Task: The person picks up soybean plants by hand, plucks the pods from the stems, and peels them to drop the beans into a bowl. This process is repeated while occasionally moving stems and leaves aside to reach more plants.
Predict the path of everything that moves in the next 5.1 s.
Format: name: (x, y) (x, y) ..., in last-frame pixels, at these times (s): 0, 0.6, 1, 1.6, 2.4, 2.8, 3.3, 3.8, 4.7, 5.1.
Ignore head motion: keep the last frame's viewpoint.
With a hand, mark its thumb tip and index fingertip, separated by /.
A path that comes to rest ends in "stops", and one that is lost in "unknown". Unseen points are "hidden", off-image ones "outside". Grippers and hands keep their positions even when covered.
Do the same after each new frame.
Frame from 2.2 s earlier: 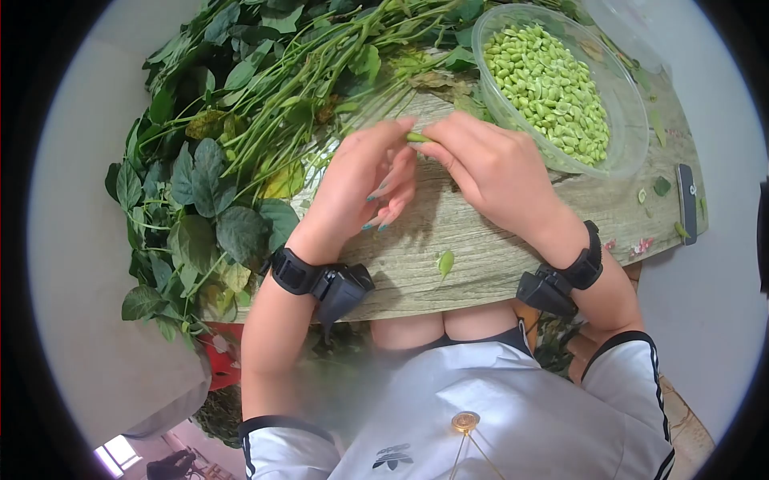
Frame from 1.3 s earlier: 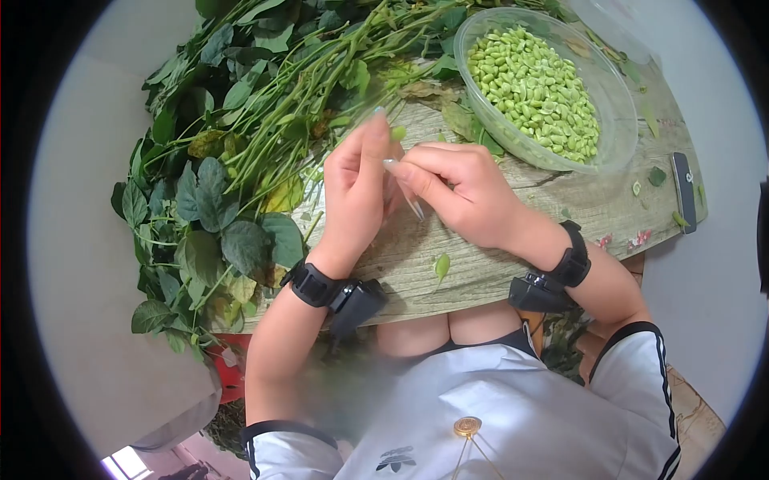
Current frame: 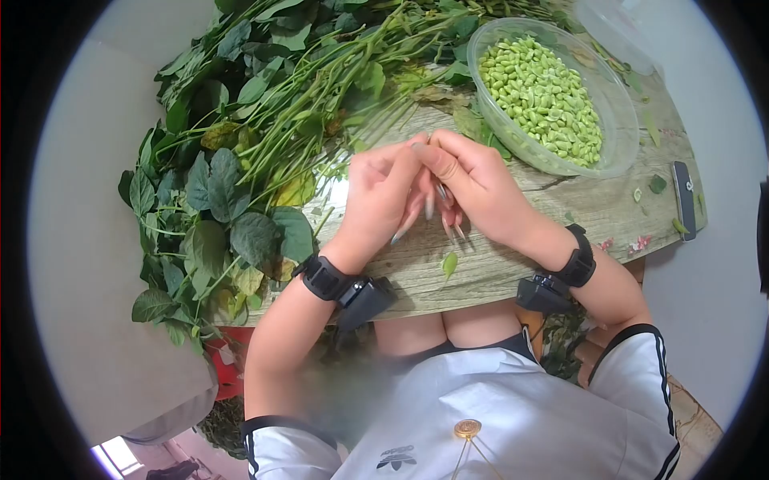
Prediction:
green soybean pod: hidden (426, 150) (428, 149) (446, 177) hidden hidden hidden hidden hidden hidden
leafy soybean plant: (293, 96) (293, 96) (293, 96) (293, 96) (293, 96) (293, 108) (316, 101) (264, 78) (304, 114) (262, 103)
left hand: (415, 141)/(424, 184) (413, 135)/(431, 168) (409, 129)/(419, 182) (433, 152)/(429, 209) (399, 114)/(422, 159) (298, 115)/(284, 105) (321, 117)/(308, 106) (251, 96)/(247, 82) (322, 151)/(298, 104) (232, 171)/(210, 126)
right hand: (423, 152)/(427, 176) (433, 136)/(432, 170) (548, 77)/(515, 93) (437, 152)/(442, 189) (524, 322)/(510, 338) (413, 183)/(438, 248) (388, 101)/(371, 129) (394, 117)/(375, 134) (387, 50)/(365, 64) outside/(366, 1)

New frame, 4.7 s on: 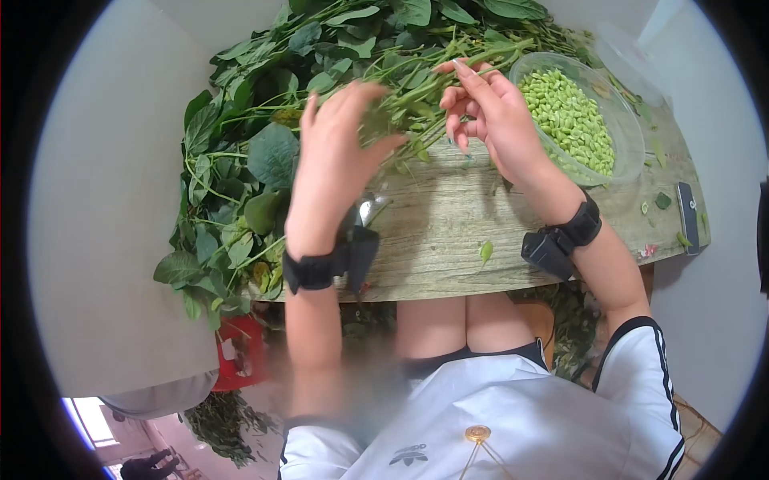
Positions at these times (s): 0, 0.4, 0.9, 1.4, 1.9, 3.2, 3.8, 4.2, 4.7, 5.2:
leafy soybean plant: (382, 106) (341, 92) (333, 117) (323, 124) (369, 98) (376, 107) stops
long green soybean pod: hidden hidden hidden hidden hidden (516, 151) (503, 142) (498, 148) (494, 151) (492, 155)
left hand: (395, 137)/(383, 94) (306, 142)/(298, 97) (317, 170)/(309, 131) (344, 165)/(324, 145) (362, 111)/(368, 112) (497, 138)/(504, 138) (488, 127)/(505, 155) (488, 140)/(497, 159) (483, 154)/(495, 161) (476, 157)/(482, 168)
right hand: (464, 65)/(441, 73) (466, 17)/(443, 26) (391, 93)/(385, 89) (352, 118)/(346, 115) (392, 134)/(394, 133) (522, 175)/(519, 144) (512, 168)/(515, 137) (513, 169)/(515, 142) (506, 171)/(518, 162) (513, 145)/(500, 179)

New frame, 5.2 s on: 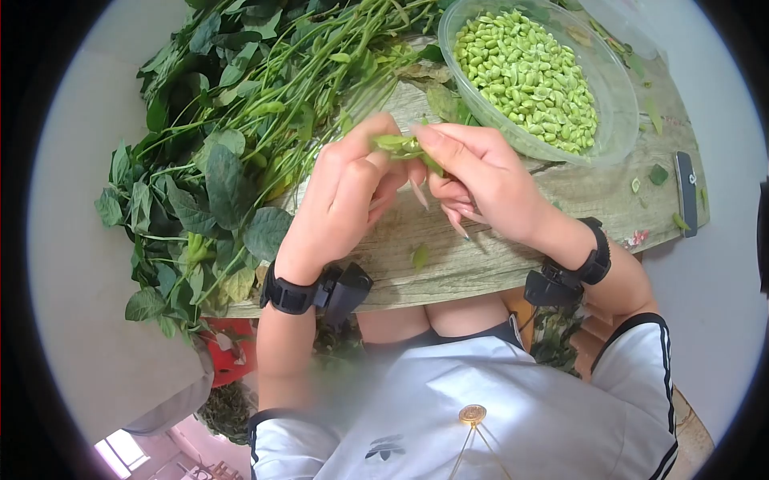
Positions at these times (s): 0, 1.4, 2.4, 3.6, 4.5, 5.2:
long green soybean pod: (401, 146) (399, 148) (464, 112) (401, 151) (404, 155) (420, 171)
left hand: (379, 153)/(395, 161) (377, 132)/(387, 169) (518, 81)/(514, 37) (395, 153)/(392, 170) (392, 145)/(387, 170) (418, 158)/(414, 185)
right hand: (427, 131)/(415, 179) (425, 134)/(434, 179) (436, 124)/(437, 166) (422, 131)/(412, 179) (425, 154)/(413, 182) (432, 161)/(427, 192)

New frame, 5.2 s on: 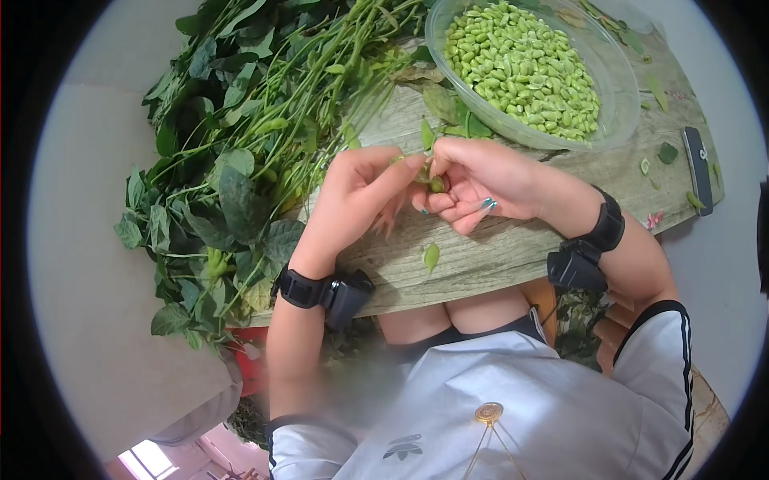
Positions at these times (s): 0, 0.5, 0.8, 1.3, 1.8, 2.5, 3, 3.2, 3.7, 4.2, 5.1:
leafy soybean plant: (274, 119) (274, 119) (274, 119) (274, 119) (274, 119) (274, 119) (255, 116) (254, 135) (245, 132) (241, 137) (264, 117)
long green soybean pod: (421, 173) (413, 164) (417, 171) (414, 158) (273, 298) hidden hidden hidden hidden hidden hidden
left hand: (416, 161)/(416, 187) (401, 146)/(397, 189) (412, 155)/(401, 192) (393, 143)/(392, 176) (249, 310)/(275, 332) (234, 258)/(213, 237) (261, 134)/(253, 118) (260, 139)/(248, 125) (254, 142)/(248, 126) (248, 135)/(246, 130) (326, 131)/(378, 180)
right hand: (431, 163)/(430, 193) (432, 159)/(421, 187) (428, 160)/(426, 189) (434, 159)/(439, 186) outside/(486, 6) (464, 431)/(409, 418) (300, 250)/(306, 208) (278, 138)/(281, 119) (267, 129)/(268, 128) (268, 152)/(270, 150) (351, 149)/(328, 128)

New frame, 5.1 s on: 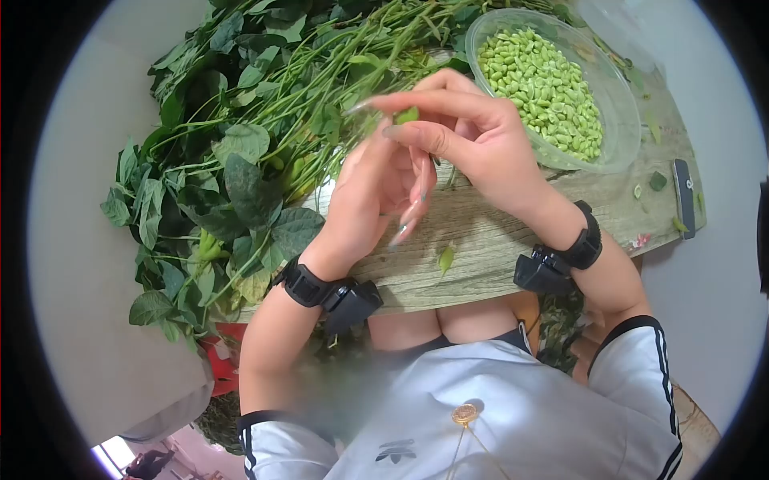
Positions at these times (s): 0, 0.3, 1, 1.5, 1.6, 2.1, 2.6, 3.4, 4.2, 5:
green soybean pod: (407, 116) (415, 117) (399, 127) (395, 134) (397, 135) (398, 135) (399, 133) (408, 139) (405, 127) (401, 107)
left hand: (377, 118)/(420, 175) (328, 96)/(381, 161) (366, 122)/(399, 143) (370, 129)/(406, 143) (374, 133)/(408, 144) (390, 142)/(408, 149) (388, 135)/(396, 158) (397, 147)/(396, 151) (387, 110)/(406, 162) (366, 107)/(384, 130)
right hand: (405, 139)/(384, 115) (414, 134)/(390, 74) (414, 146)/(400, 118) (419, 148)/(405, 123) (420, 150)/(407, 125) (408, 136)/(418, 152) (412, 120)/(432, 164) (415, 121)/(445, 166) (415, 111)/(417, 155) (423, 101)/(405, 131)

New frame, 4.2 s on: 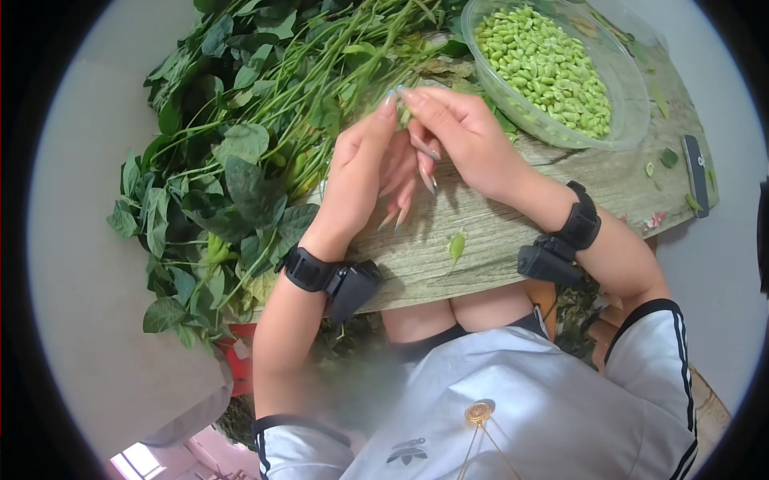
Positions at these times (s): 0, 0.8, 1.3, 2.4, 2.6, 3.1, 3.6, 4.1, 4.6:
leafy soybean plant: (290, 94) (290, 94) (290, 94) (290, 94) (290, 94) (261, 109) (258, 101) (298, 77) (298, 77)
green soybean pod: (404, 113) (397, 92) hidden hidden hidden hidden hidden hidden hidden
green soybean pod: hidden hidden hidden hidden hidden hidden (280, 149) (387, 127) (382, 128)
left hand: (383, 96)/(408, 149) (363, 96)/(384, 118) (382, 94)/(399, 135) (235, 237)/(224, 223) (254, 186)/(249, 167) (256, 170)/(242, 143) (250, 139)/(238, 135) (363, 119)/(375, 110) (360, 111)/(382, 107)
right hand: (412, 95)/(419, 140) (419, 84)/(404, 117) (506, 307)/(442, 322) (352, 201)/(343, 210) (292, 169)/(293, 154) (278, 165)/(275, 153) (315, 151)/(310, 147) (417, 134)/(430, 130) (391, 154)/(413, 145)

